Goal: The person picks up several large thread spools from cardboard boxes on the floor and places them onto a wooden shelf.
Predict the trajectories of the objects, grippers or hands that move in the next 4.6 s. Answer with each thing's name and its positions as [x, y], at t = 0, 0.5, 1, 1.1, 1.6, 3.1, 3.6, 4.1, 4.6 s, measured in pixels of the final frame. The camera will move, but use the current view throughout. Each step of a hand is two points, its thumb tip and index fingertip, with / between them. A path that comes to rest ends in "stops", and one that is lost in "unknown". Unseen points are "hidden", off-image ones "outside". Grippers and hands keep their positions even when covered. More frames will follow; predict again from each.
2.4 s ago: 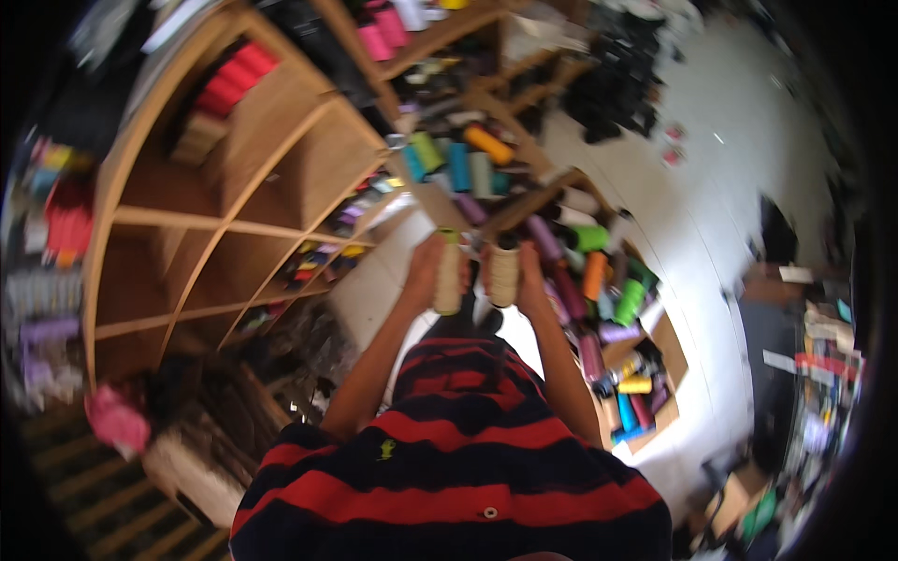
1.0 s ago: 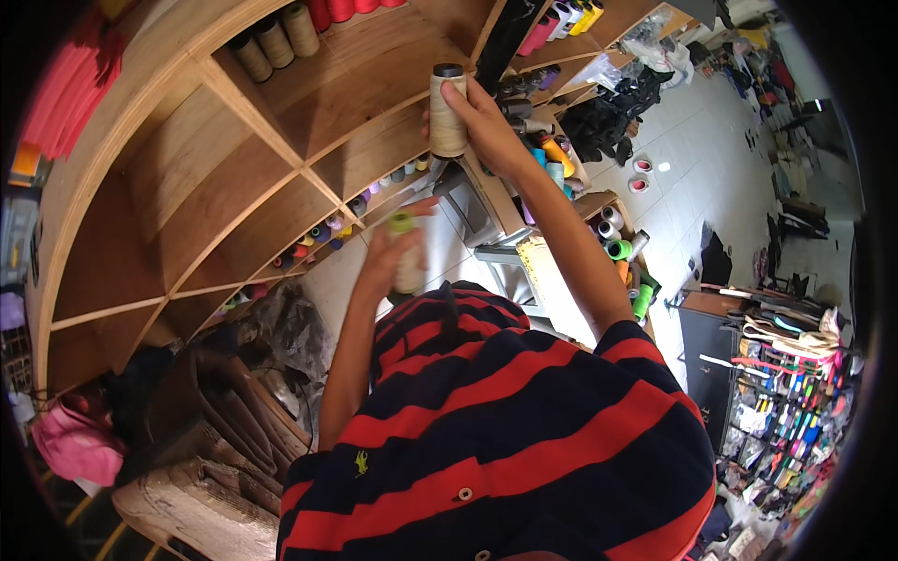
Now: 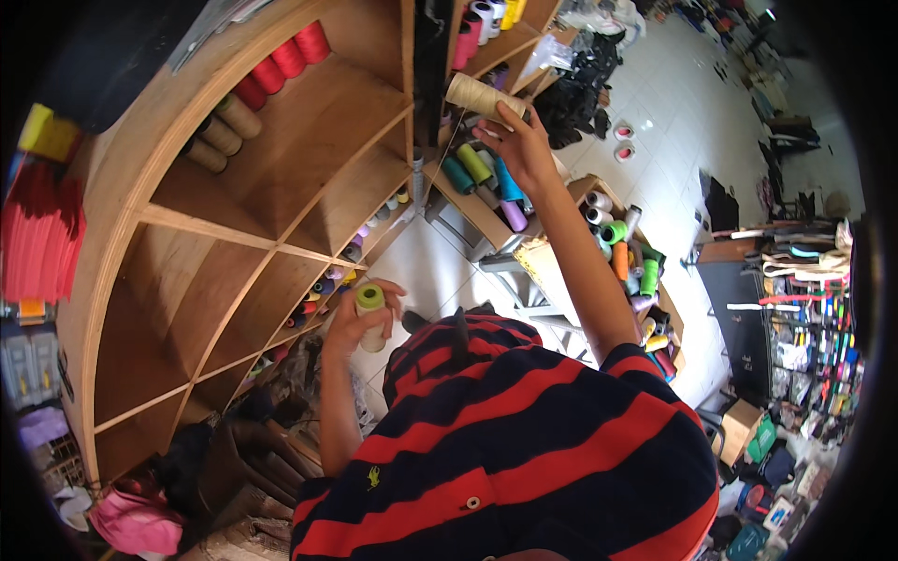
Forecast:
cream spool with green core: [370, 317] [318, 261] [395, 226] [401, 228] [405, 233] [391, 248] [369, 273] [295, 227] [278, 229]
cream spool with black core: [485, 100] [399, 158] [442, 153] [451, 155] [433, 158] [412, 178] [368, 197] [294, 193] [272, 195]
left hand: [388, 315]/[402, 287] [348, 236]/[326, 211] [412, 177]/[397, 172] [415, 184]/[404, 180] [391, 181]/[400, 192] [377, 207]/[386, 213] [351, 237]/[359, 236] [316, 205]/[296, 205] [287, 196]/[276, 200]
right hand: [505, 104]/[503, 100] [424, 150]/[410, 131] [435, 188]/[423, 193] [455, 183]/[447, 197] [463, 201]/[462, 214] [438, 216]/[443, 222] [370, 231]/[354, 206] [328, 223]/[306, 197] [243, 138]/[242, 101]

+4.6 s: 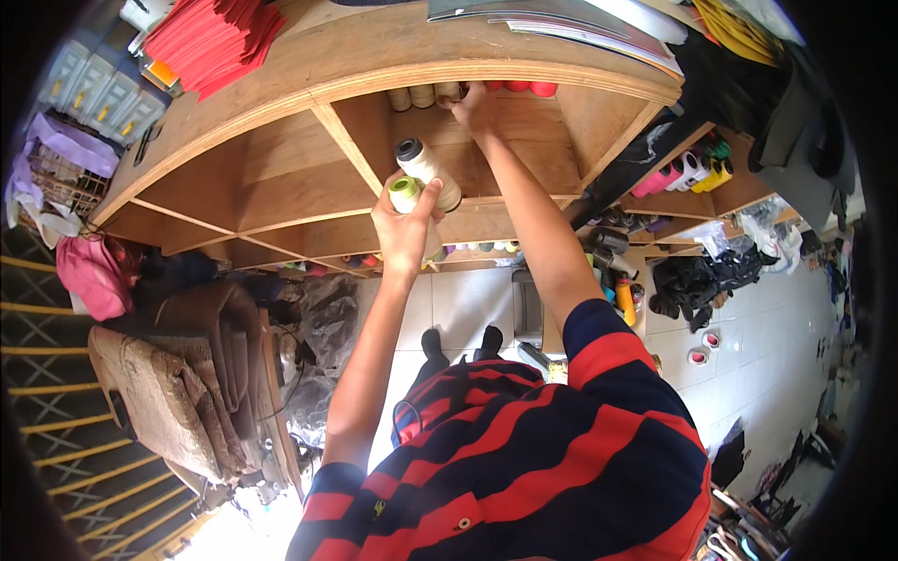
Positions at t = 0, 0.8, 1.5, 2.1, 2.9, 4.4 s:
cream spool with green core: [408, 199] [442, 114] [425, 100] [438, 136] [437, 145] [440, 159]
cream spool with black core: [427, 173] [459, 97] [443, 89] stops
second cream spool with green core: [448, 94] [524, 120] [523, 116] [515, 118] [501, 118] [578, 158]
left hand: [437, 183]/[425, 176] [460, 92]/[436, 89] [448, 95]/[409, 95] [460, 130]/[449, 126] [468, 126]/[435, 117] [533, 216]/[524, 229]
right hand: [437, 98]/[460, 70] [506, 136]/[524, 124] [510, 134]/[527, 121] [504, 136]/[521, 116] [491, 140]/[510, 114] [568, 156]/[582, 129]

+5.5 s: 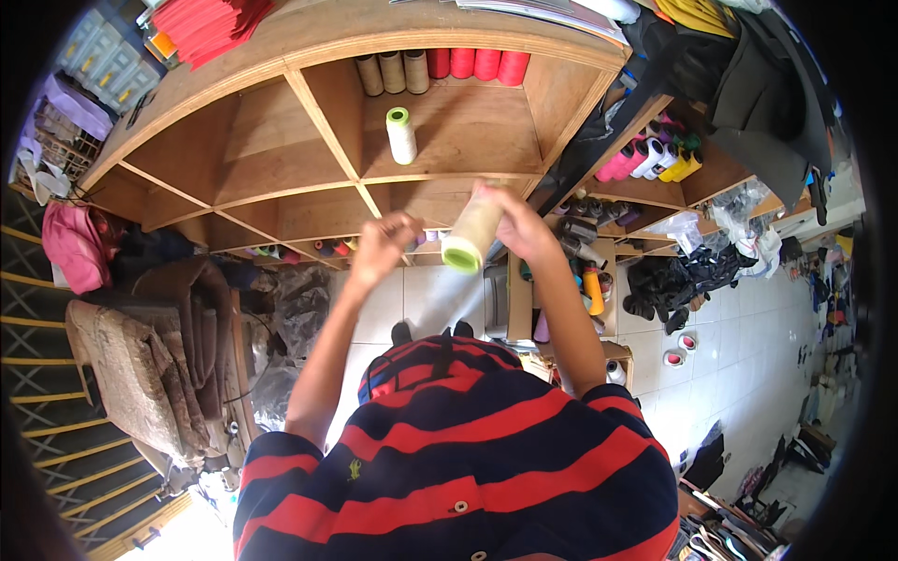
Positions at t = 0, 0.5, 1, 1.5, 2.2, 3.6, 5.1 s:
cream spool with green core: [401, 136] [401, 136] [401, 136] [401, 136] [401, 136] [401, 136] [466, 69]
second cream spool with green core: [473, 233] [464, 255] [455, 192] [454, 184] [468, 123] [444, 62] [444, 72]
left hand: [417, 228]/[419, 237] [443, 231]/[447, 239] [449, 218]/[459, 226] [460, 194]/[426, 168] [449, 181]/[424, 162] [412, 268]/[412, 260] [414, 152]/[403, 139]
right hand: [479, 182]/[468, 189] [474, 222]/[470, 215] [483, 192]/[483, 183] [486, 177]/[477, 187] [463, 121]/[465, 117] [418, 91]/[457, 73] [459, 80]/[475, 72]

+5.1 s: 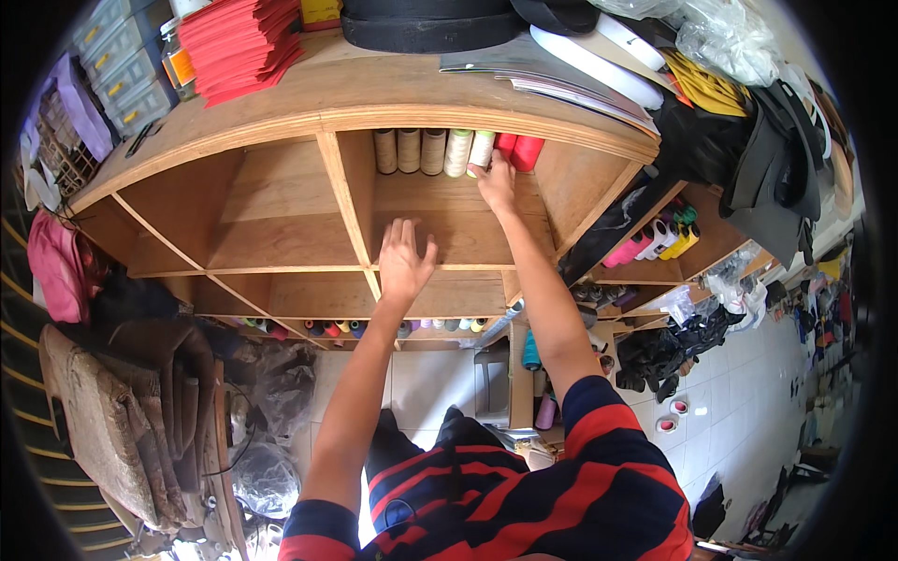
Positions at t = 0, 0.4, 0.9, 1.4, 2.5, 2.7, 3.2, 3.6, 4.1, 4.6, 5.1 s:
cream spool with green core: [481, 151] [492, 158] [471, 166] [424, 164] hidden hidden [437, 151] stops
cream spool with black core: [434, 151] hidden hidden hidden [466, 164] [463, 159] [456, 156] [458, 155] [457, 165] [458, 165] [461, 148]
second cream spool with green core: [457, 153] [458, 155] [444, 206] [410, 222] [420, 185] [420, 181] [413, 186] [408, 193] [411, 202] [417, 200] [419, 200]
left hand: [429, 238]/[418, 223] [458, 164]/[452, 143] [451, 216]/[441, 202] [422, 225]/[402, 211] [443, 174]/[423, 170] [442, 172]/[425, 170] [441, 168]/[423, 173] [424, 171]/[417, 175] [427, 183]/[425, 186] stops
right hand: [472, 163]/[488, 155] [478, 174]/[494, 168] [459, 174]/[473, 155] [414, 183]/[432, 167] [449, 175]/[473, 139] [447, 175]/[468, 149] [444, 175]/[463, 155] [449, 163]/[469, 139] [430, 133]/[431, 116] [429, 138]/[435, 118] [456, 175]/[465, 156]

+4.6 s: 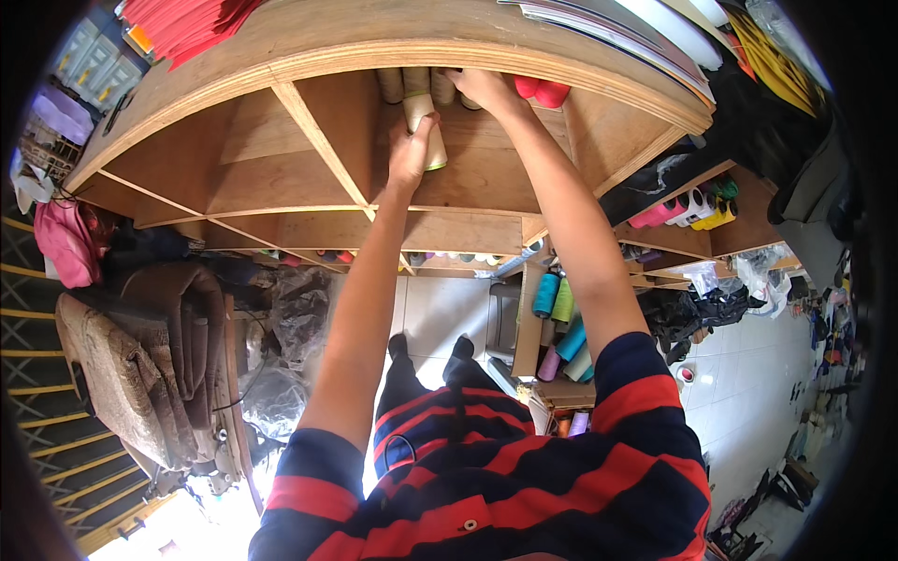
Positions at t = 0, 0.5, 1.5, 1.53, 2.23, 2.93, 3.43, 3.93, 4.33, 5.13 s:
second cream spool with green core: [425, 132] [427, 132] [493, 85] [493, 84] [489, 91] [478, 62] [478, 62] hidden hidden hidden
bright green thread spool: hidden hidden hidden hidden hidden [600, 443] [600, 443] [600, 443] [599, 442] [565, 418]
bright green thread spool: hidden hidden hidden hidden hidden [588, 499] [588, 499] [588, 499] [580, 497] [572, 450]
left hand: [433, 117]/[431, 120] [432, 117]/[431, 119] [486, 130]/[482, 109] [485, 131]/[482, 111] [477, 134]/[464, 108] [477, 131]/[475, 112] [503, 174]/[511, 160] [585, 449]/[608, 439] [585, 443]/[605, 431] [551, 414]/[572, 410]
right hand: [436, 67]/[443, 46] [470, 105]/[481, 85] [489, 110]/[504, 98] [489, 110]/[504, 97] [478, 102]/[501, 87] [516, 259]/[539, 242] [517, 459]/[528, 456] [573, 497]/[582, 506] [559, 498]/[566, 508] [570, 447]/[575, 449]

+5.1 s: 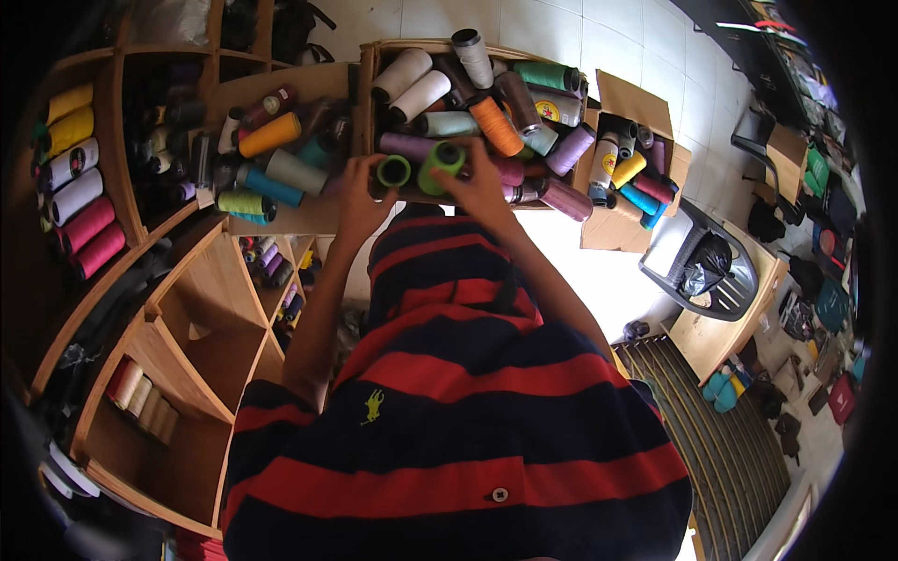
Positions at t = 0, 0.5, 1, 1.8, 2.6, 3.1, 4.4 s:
bright green thread spool: [441, 167] [421, 180] stops
orange thread spool: [495, 126] [502, 118] [508, 110] hidden [508, 130] stops
light grey spool with black core: [473, 58] [473, 58] [473, 58] [456, 63] [524, 172] [529, 160] [520, 112]
white thread spool: [420, 95] [420, 95] [430, 108] [430, 128] [408, 144] [408, 144] hidden
left hand: [390, 187]/[384, 156] [403, 141]/[398, 114] [411, 124]/[414, 102] [440, 133]/[440, 117] [444, 95]/[453, 93] [460, 87]/[479, 70] [448, 104]/[460, 83]
right hand: [435, 171]/[450, 146] [458, 137]/[456, 116] [474, 153]/[466, 125] [458, 78]/[454, 57] [540, 189]/[554, 180] [551, 167]/[560, 159] [512, 143]/[530, 123]

